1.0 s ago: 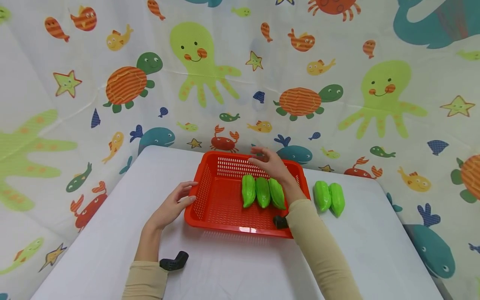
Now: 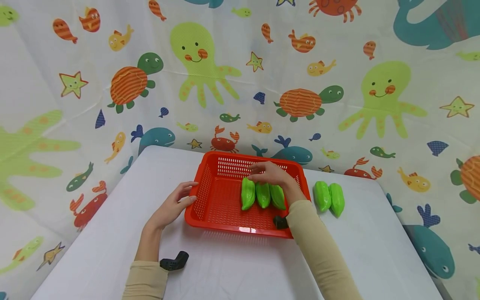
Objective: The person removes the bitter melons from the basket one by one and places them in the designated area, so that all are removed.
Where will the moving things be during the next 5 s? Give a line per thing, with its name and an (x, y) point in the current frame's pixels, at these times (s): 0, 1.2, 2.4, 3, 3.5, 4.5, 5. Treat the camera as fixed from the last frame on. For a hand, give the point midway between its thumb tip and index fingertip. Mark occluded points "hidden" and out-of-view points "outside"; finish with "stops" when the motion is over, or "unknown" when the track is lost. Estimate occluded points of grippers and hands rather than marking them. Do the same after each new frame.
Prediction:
right hand: (244, 174) (238, 192) (231, 199) stops

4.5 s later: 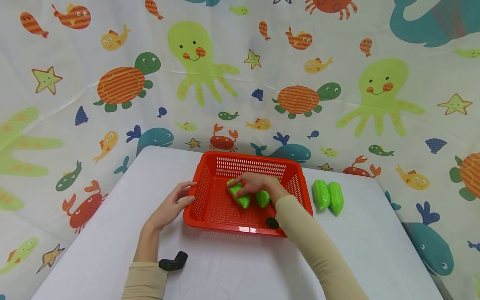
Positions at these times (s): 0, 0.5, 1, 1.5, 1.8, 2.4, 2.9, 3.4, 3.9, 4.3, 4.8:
green toy bitter melon: (239, 193) (239, 193) (239, 193) (239, 188) (238, 184) (252, 169) (282, 173) (299, 191) (310, 198) (321, 201) (337, 201)
right hand: (227, 193) (227, 193) (228, 192) (228, 186) (227, 182) (242, 165) (273, 169) (292, 186) (306, 192) (320, 196) (336, 196)

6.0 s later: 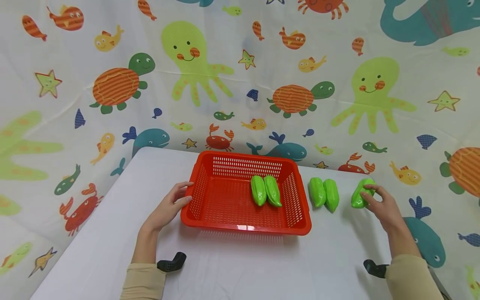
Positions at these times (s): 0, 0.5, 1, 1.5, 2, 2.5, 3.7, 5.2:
green toy bitter melon: (362, 193) (356, 197) (348, 199) stops
right hand: (360, 189) (354, 191) (344, 192) (342, 189) (344, 188) (353, 189) (343, 162) (285, 137)

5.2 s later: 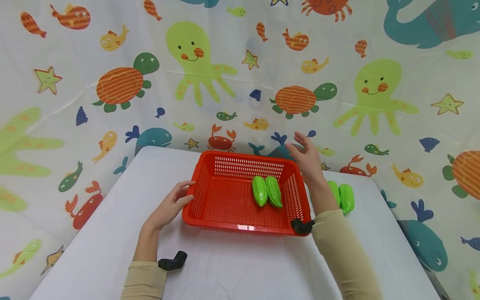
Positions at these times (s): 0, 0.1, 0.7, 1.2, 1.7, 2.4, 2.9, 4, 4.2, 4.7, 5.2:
right hand: (287, 137) (283, 137) (262, 144) (251, 159) (252, 171) (251, 175) (249, 185) (243, 190) stops

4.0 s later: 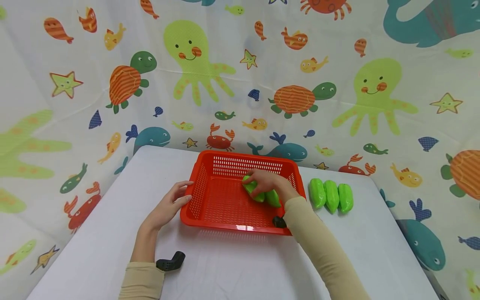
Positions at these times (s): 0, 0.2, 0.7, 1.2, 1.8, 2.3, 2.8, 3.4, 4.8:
green toy bitter melon: (253, 188) (250, 188) (251, 187) (251, 187) (253, 189) (250, 185) (248, 175) (261, 159) (355, 179)
right hand: (242, 190) (239, 190) (239, 189) (239, 189) (240, 190) (238, 185) (239, 173) (253, 154) (354, 172)

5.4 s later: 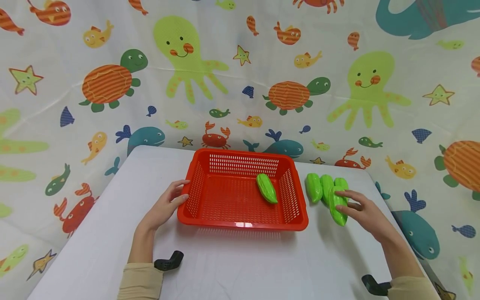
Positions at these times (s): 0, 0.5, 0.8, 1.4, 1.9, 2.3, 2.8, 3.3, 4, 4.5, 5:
green toy bitter melon: (338, 206) (325, 219) (323, 219) (322, 220) (322, 220) (320, 218) (320, 218) (320, 218) (320, 218) (320, 218) hidden
right hand: (334, 200) (318, 214) (314, 216) (315, 217) (316, 216) (320, 209) (327, 189) (326, 174) (320, 144) (296, 129) (277, 134)

